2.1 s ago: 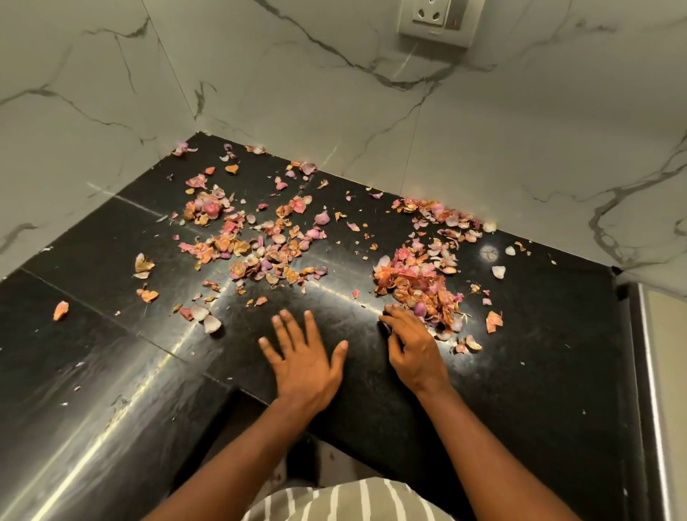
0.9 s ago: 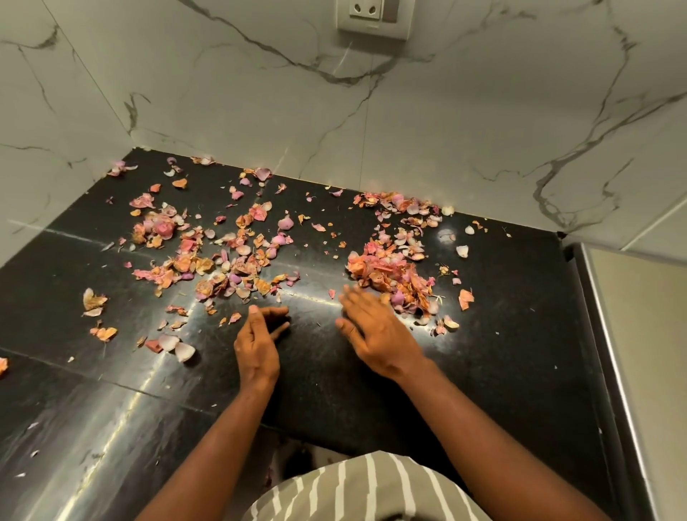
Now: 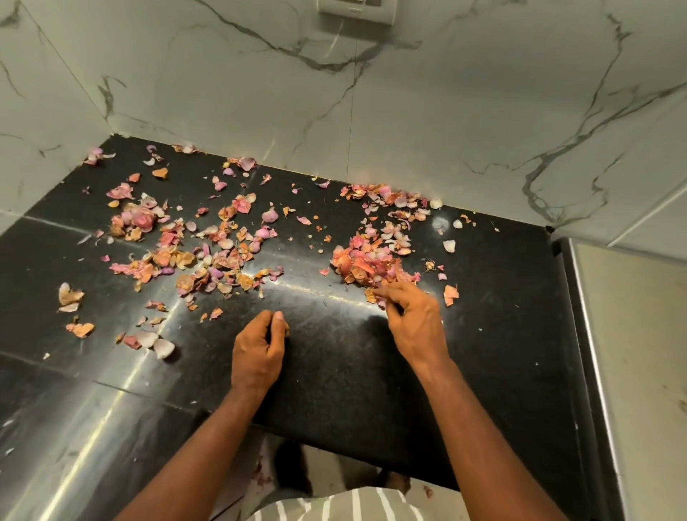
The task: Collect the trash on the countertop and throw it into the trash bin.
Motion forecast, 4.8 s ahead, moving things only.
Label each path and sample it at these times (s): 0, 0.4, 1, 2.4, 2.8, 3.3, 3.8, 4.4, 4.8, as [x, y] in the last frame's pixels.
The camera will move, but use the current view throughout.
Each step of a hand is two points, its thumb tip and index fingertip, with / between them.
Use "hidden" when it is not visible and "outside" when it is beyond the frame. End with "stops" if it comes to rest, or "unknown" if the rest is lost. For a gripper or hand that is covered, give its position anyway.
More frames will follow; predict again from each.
large heap of onion peels: [370, 265] [376, 268] [365, 263] [366, 272] [363, 272] [370, 276] [359, 277] [368, 279] [366, 280]
left hand: [278, 315]/[283, 334] [293, 315]/[287, 334] [307, 309]/[290, 326] [304, 261]/[297, 248] [286, 256]/[258, 229] [343, 273]/[342, 253] [291, 265]/[242, 255] [346, 259]/[353, 259] [320, 270]/[286, 250]
right hand: [385, 301]/[376, 288] [415, 289]/[410, 274] [382, 273]/[395, 254] [401, 273]/[399, 258] stops

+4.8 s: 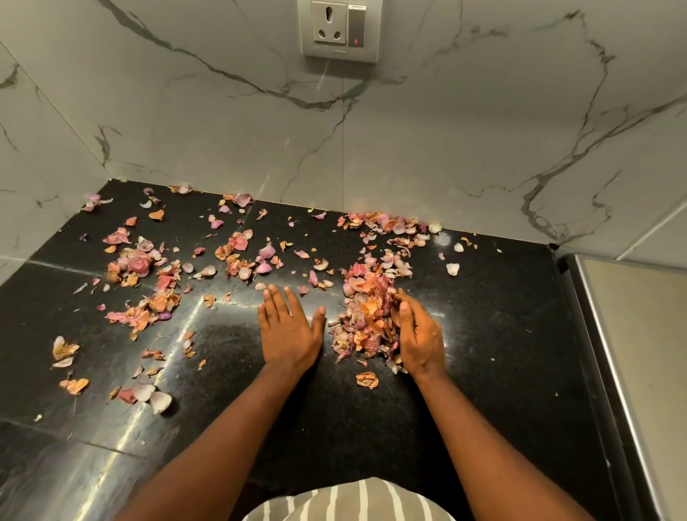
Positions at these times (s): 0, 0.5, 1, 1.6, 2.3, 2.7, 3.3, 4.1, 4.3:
large heap of onion peels: [368, 314] [371, 312] [371, 313] [375, 310] [371, 316] [376, 338] [374, 342] [244, 424] [201, 514]
left hand: [320, 307]/[284, 287] [335, 295]/[328, 274] [339, 285]/[320, 265] [338, 270]/[332, 259] [355, 266]/[342, 248] [367, 306]/[375, 297] [361, 322]/[372, 319] [206, 432]/[206, 423] outside
right hand: [407, 304]/[398, 292] [408, 305]/[398, 293] [406, 304]/[398, 292] [433, 264]/[455, 250] [370, 257]/[368, 247] [385, 300]/[373, 303] [382, 324]/[375, 316] [221, 422]/[212, 416] outside

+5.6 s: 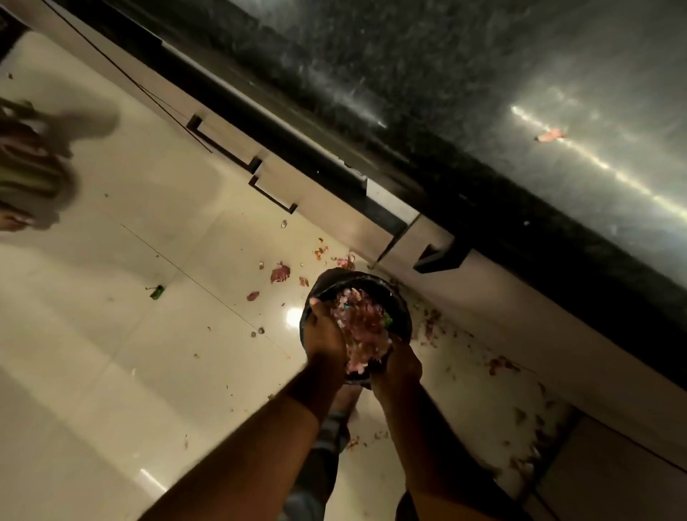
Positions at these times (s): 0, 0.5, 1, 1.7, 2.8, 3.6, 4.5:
left hand: [313, 299]/[334, 305] [321, 330]/[332, 329] [230, 276]/[292, 298] [562, 440]/[544, 431] unknown

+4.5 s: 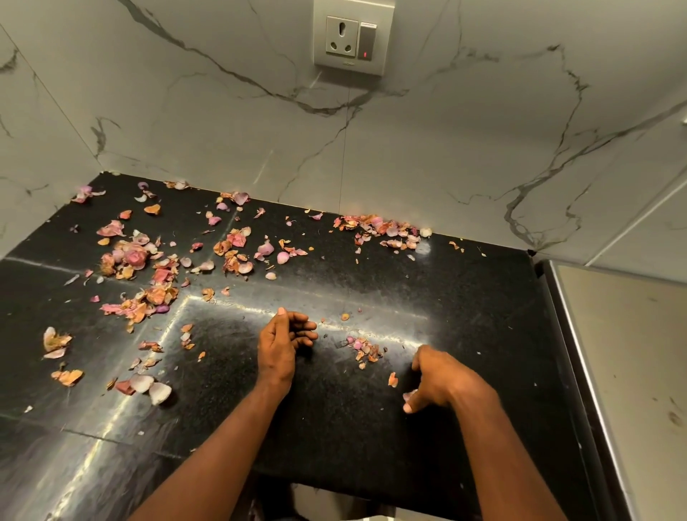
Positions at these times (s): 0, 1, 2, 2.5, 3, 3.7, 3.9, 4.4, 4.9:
handful of small onion peel scraps: [366, 351] [345, 341] [341, 346] [298, 336] [295, 340] [339, 344] [349, 347] [291, 334] [280, 347]
single pale pink onion peel: [409, 397] [517, 411] stops
left hand: [280, 310]/[304, 320] [276, 310]/[301, 320] [331, 321]/[360, 322] [285, 312]/[309, 308] [267, 318]/[302, 314] [312, 319]/[352, 321] [333, 319]/[371, 321] [275, 313]/[300, 305] [261, 326]/[288, 317]
right hand: [407, 408]/[414, 368] [344, 347]/[338, 336] [356, 329]/[341, 325] [382, 386]/[392, 361] [337, 347]/[336, 319] [368, 332]/[356, 325] [365, 338]/[357, 330] [359, 363]/[362, 350] [334, 350]/[329, 349]

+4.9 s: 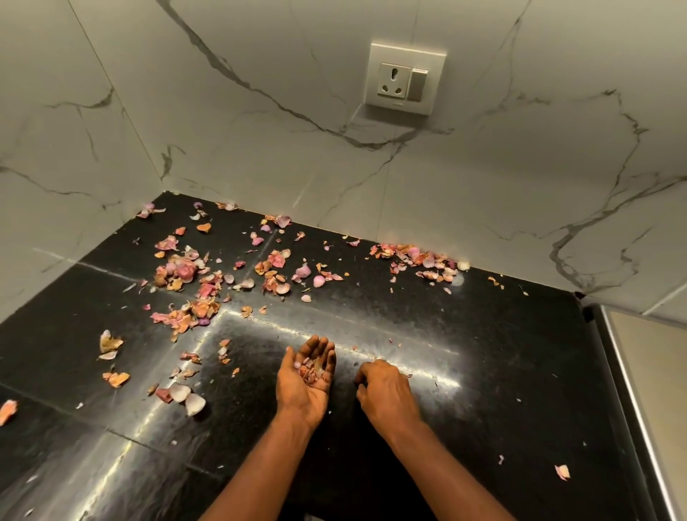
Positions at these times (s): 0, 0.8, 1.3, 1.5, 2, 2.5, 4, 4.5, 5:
handful of small onion peel scraps: [311, 371] [389, 380] [430, 393] [427, 387] [382, 374] [392, 396] [394, 399] [391, 373] hidden
left hand: [294, 348]/[321, 341] [384, 356]/[411, 360] [429, 367]/[455, 374] [426, 364]/[451, 369] [376, 351]/[402, 349] [385, 369]/[412, 374] [394, 372]/[425, 376] [388, 344]/[387, 353] [359, 281]/[354, 302]
right hand: [364, 380]/[359, 378] [406, 380]/[392, 359] [563, 464]/[577, 465] [552, 469]/[570, 469] [437, 427]/[464, 417] [420, 394]/[411, 376] [403, 396]/[400, 385] [413, 391]/[394, 372] [482, 296]/[506, 293]

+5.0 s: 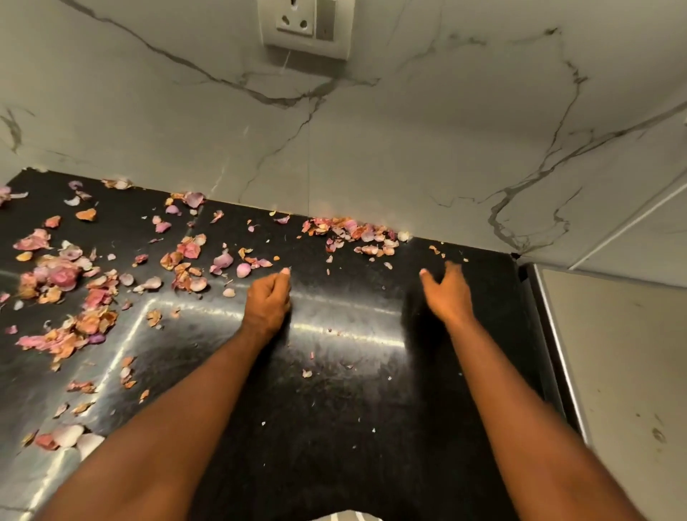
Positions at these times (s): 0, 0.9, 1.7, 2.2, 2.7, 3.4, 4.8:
cluster of pink onion peels: [354, 233] [354, 233] [344, 240] [332, 245] [326, 249] [319, 252] [301, 255]
left hand: [286, 271]/[282, 296] [301, 273]/[287, 293] [299, 272]/[286, 292] [291, 270]/[280, 293] [288, 265]/[277, 289] [286, 266]/[278, 289] [249, 278]/[250, 305]
right hand: [422, 272]/[446, 265] [423, 245]/[461, 247] [365, 227]/[356, 223] [339, 223]/[328, 233] [324, 227]/[311, 232] [304, 217]/[294, 228] [269, 204]/[259, 224]

